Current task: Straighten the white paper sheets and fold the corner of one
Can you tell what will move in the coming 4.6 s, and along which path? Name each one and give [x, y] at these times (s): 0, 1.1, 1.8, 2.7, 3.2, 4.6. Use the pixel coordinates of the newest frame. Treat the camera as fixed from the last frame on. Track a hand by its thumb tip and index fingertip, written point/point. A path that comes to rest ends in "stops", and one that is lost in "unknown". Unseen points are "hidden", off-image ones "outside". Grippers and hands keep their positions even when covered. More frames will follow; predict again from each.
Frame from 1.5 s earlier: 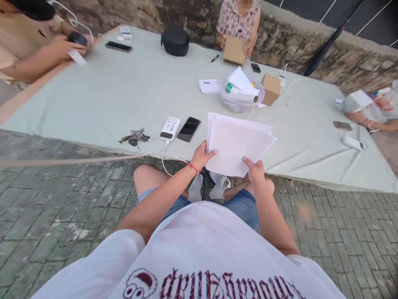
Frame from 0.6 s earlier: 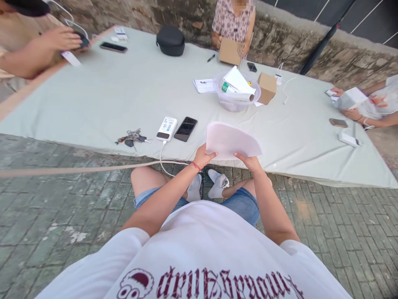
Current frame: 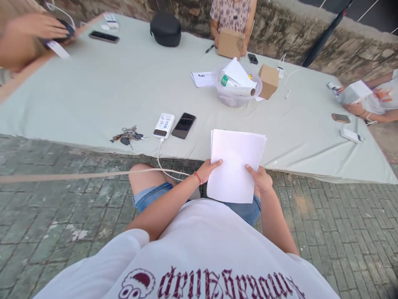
stack of white paper sheets: [234, 164] [237, 148] [231, 161] [228, 171] [229, 171] [234, 174]
right hand: [246, 166]/[243, 164] [245, 153]/[246, 146] [250, 165]/[246, 168] [246, 174]/[245, 174] [247, 174]/[244, 175] [256, 167]/[252, 170]

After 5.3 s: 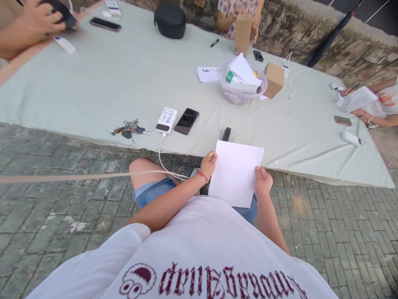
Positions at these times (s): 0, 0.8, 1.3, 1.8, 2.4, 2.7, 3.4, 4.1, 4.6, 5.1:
stack of white paper sheets: [235, 173] [229, 174] [229, 172] stops
right hand: [257, 167]/[253, 171] [246, 165]/[245, 167] [246, 166]/[244, 167] [251, 165]/[248, 165] [231, 152]/[228, 141] [229, 153]/[224, 140] [230, 151]/[222, 141] [230, 152]/[222, 142] [229, 152]/[222, 143] [250, 170]/[253, 167]

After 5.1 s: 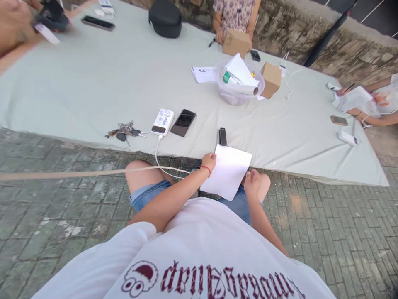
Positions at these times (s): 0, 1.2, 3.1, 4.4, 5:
left hand: [215, 155]/[215, 160] [206, 171]/[206, 173] [211, 159]/[210, 164] [214, 153]/[213, 161] [212, 153]/[215, 158]
right hand: [248, 172]/[250, 168] [239, 171]/[236, 171] [241, 176]/[239, 176] [247, 175]/[244, 178] [249, 173]/[245, 174]

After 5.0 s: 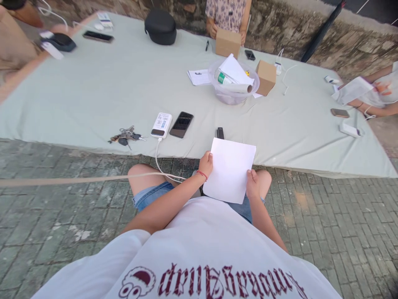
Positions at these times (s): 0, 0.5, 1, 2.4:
stack of white paper sheets: [229, 169] [240, 173] [238, 174] [228, 175]
left hand: [211, 153]/[214, 157] [224, 154]/[224, 161] [224, 157]/[225, 162] [213, 159]/[214, 163]
right hand: [249, 170]/[245, 172] [265, 165]/[270, 156] [244, 152]/[239, 144] [226, 145]/[225, 150]

